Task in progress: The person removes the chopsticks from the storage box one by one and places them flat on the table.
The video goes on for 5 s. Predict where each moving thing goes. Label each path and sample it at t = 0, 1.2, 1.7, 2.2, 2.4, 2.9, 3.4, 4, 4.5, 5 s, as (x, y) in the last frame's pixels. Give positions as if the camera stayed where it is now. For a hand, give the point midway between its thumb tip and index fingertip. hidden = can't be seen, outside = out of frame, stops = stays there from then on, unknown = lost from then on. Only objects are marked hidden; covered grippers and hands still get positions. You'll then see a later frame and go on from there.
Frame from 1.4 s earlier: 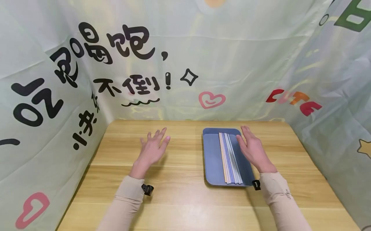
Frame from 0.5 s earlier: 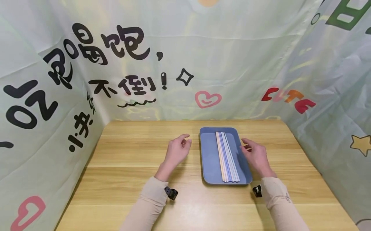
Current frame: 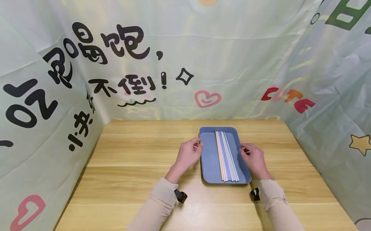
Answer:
orange chopstick: (220, 157) (220, 157) (220, 157) (218, 156) (217, 155) (216, 156) (215, 154) (210, 153) (197, 152) (191, 155)
left hand: (206, 142) (221, 153) (222, 155) (221, 155) (220, 160) (221, 158) (221, 156) (214, 152) (201, 151) (193, 154)

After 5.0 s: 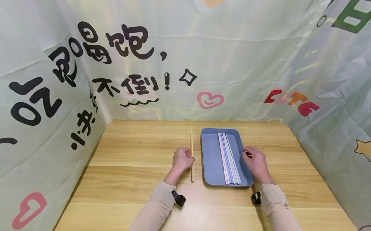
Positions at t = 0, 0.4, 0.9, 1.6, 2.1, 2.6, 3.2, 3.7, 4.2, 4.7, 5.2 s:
left hand: (194, 156) (195, 158) (194, 159) (198, 149) (213, 148) (221, 153) (225, 157) stops

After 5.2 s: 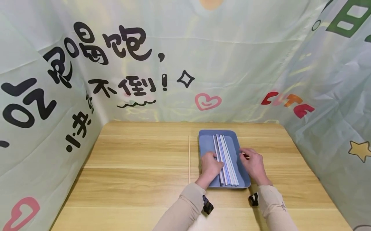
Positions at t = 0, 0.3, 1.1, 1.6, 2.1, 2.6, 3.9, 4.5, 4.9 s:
pale pink chopstick: (218, 160) (219, 159) (206, 153) (193, 156) (186, 158) stops
left hand: (223, 161) (224, 161) (210, 156) (197, 158) (190, 160) (189, 161) (193, 157) (209, 152) (218, 154)

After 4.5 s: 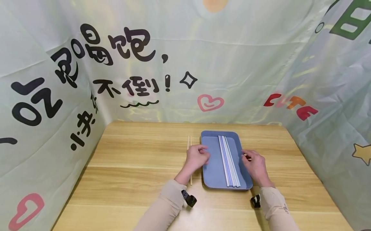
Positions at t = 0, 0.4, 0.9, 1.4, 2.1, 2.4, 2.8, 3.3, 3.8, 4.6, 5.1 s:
pale pink chopstick: (223, 161) (223, 161) (223, 161) (223, 161) (223, 161) (223, 161) (222, 161) (222, 159) (215, 152) (192, 151) (184, 157)
left hand: (211, 152) (220, 155) (228, 160) (228, 164) (226, 166) (227, 169) (227, 167) (227, 164) (219, 158) (194, 157) (186, 161)

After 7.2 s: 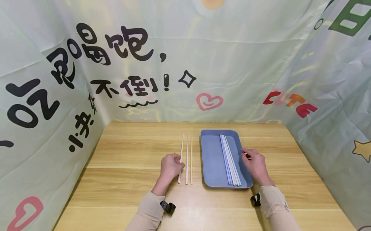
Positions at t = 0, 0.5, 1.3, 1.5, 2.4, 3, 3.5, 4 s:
left hand: (185, 162) (196, 155) (223, 157) (225, 158) (228, 163) stops

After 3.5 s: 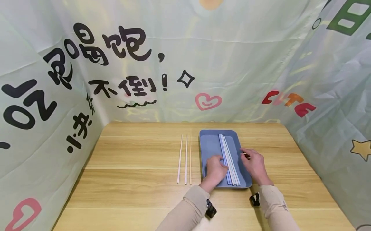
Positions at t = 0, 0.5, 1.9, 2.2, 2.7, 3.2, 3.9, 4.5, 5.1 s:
blue-purple chopstick: (223, 160) (224, 159) (220, 160) (220, 159) (220, 155) (208, 152) (189, 153) (174, 157) (173, 159)
left hand: (228, 163) (227, 163) (225, 170) (227, 169) (225, 164) (212, 160) (191, 160) (176, 163) (175, 165)

